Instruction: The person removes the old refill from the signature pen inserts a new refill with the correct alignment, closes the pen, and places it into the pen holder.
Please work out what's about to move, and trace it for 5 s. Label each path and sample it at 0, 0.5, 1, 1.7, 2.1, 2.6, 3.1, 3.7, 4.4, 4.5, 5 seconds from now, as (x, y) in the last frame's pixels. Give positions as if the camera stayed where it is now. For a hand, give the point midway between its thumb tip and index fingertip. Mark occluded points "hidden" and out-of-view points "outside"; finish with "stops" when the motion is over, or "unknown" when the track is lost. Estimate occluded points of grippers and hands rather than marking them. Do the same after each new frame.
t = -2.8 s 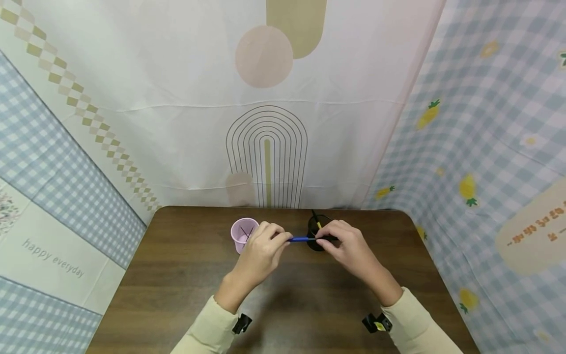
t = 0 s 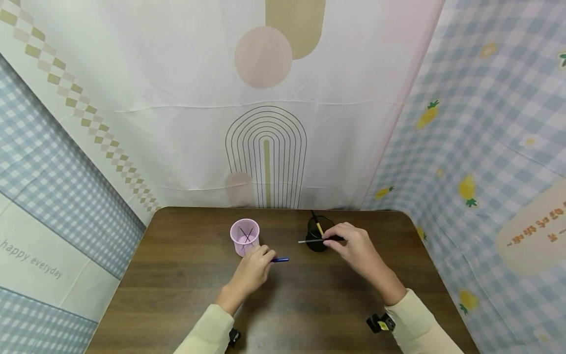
blue pen barrel: (276, 260) (275, 267) (273, 270) (271, 273) (272, 273) (272, 273) hidden hidden hidden hidden hidden
left hand: (275, 261) (273, 268) (273, 270) (271, 273) (271, 269) (280, 248) (302, 240) (311, 243) stops

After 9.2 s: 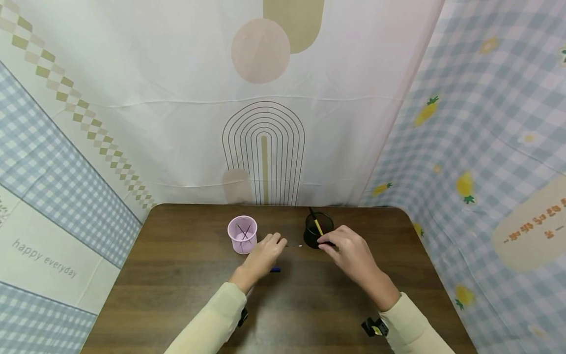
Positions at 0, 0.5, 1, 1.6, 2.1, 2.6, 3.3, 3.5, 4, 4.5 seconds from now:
thin pen refill: (288, 245) (284, 250) (282, 254) stops
left hand: (281, 246) (278, 249) (278, 252) (278, 253) (277, 254) (279, 252) (276, 245) (274, 242) (255, 223) (250, 221)

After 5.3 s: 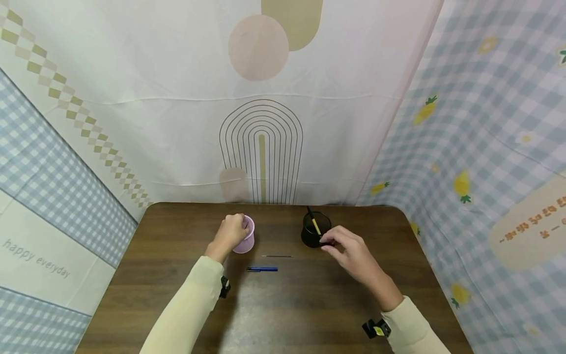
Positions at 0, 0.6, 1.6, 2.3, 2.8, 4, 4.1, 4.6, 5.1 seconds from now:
thin pen refill: hidden hidden hidden hidden (247, 219) (263, 212) (266, 213) (277, 216) (287, 222)
left hand: (248, 228) (248, 230) (247, 230) (246, 229) (248, 225) (262, 214) (264, 215) (273, 217) (282, 221)

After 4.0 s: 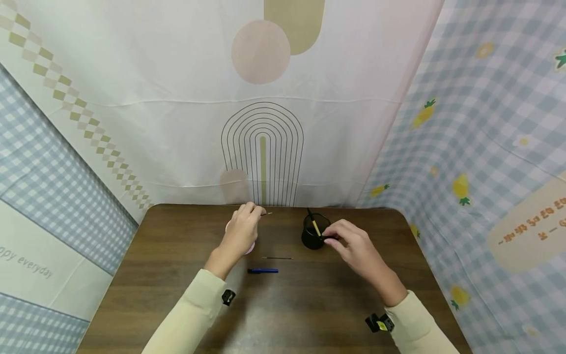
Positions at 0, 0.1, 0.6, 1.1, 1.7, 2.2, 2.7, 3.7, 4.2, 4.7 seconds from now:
thin pen refill: (264, 213) (266, 214) (278, 218) (288, 223) (299, 230) (306, 234) (311, 235) stops
left hand: (263, 215) (264, 216) (274, 218) (283, 222) (293, 227) (300, 231) (304, 232) (309, 234) stops

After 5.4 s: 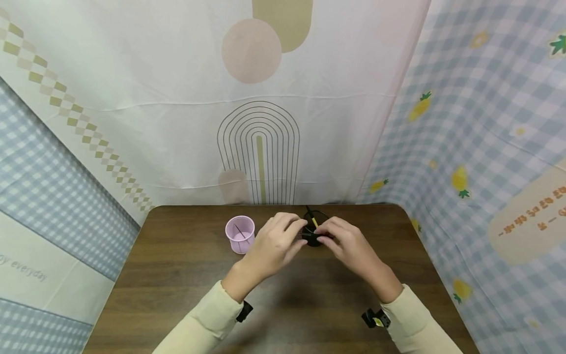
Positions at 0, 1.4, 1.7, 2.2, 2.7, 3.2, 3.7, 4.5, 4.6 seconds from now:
left hand: (307, 231) (289, 231) (290, 234) (292, 234) (294, 235) (298, 236) (299, 236) stops

